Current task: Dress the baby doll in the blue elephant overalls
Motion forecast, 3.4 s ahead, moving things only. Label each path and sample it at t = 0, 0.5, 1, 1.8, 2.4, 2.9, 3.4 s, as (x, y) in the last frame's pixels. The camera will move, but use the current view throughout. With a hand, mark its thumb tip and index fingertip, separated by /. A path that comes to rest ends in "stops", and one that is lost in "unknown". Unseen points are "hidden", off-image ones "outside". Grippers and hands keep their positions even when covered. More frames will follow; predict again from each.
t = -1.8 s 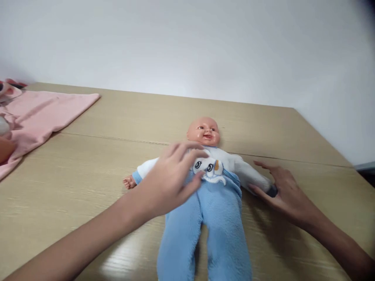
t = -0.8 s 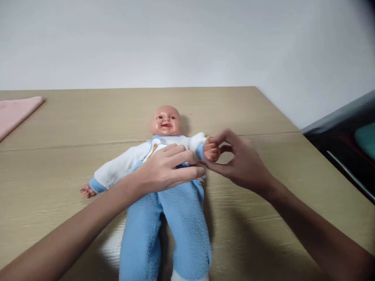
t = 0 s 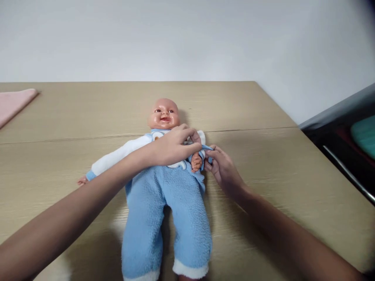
blue elephant overalls: (166, 191) (170, 193) (170, 193) (171, 192) (176, 188) stops
left hand: (202, 144)/(197, 147) (196, 136)/(195, 136) (185, 132)/(190, 131) (141, 163)/(142, 156) (142, 163)/(137, 172) (167, 148)/(169, 145) (217, 150)/(216, 137)
right hand: (204, 150)/(208, 154) (201, 142)/(202, 140) unknown

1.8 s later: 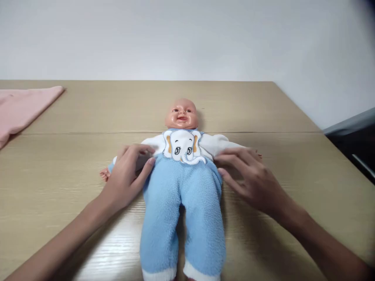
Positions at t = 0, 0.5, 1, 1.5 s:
left hand: (155, 159)/(157, 152) (155, 159)/(151, 167) (183, 145)/(185, 143) (230, 152)/(229, 138)
right hand: (221, 167)/(216, 159) (213, 154)/(214, 155) (223, 159)/(227, 160) (234, 160)/(238, 166)

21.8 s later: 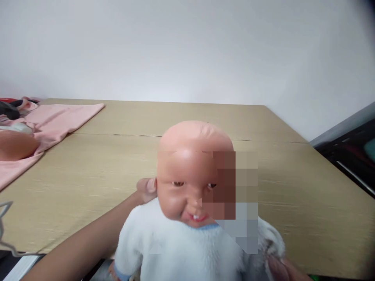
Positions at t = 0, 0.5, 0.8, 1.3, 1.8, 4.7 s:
baby doll in white top with blue cuffs: hidden (191, 200) (190, 181) (192, 176) (193, 178) (190, 162)

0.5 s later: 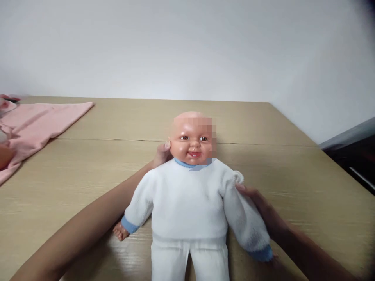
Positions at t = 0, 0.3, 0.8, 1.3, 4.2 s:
baby doll in white top with blue cuffs: (190, 217) (189, 191) (191, 184) (192, 188) (188, 177)

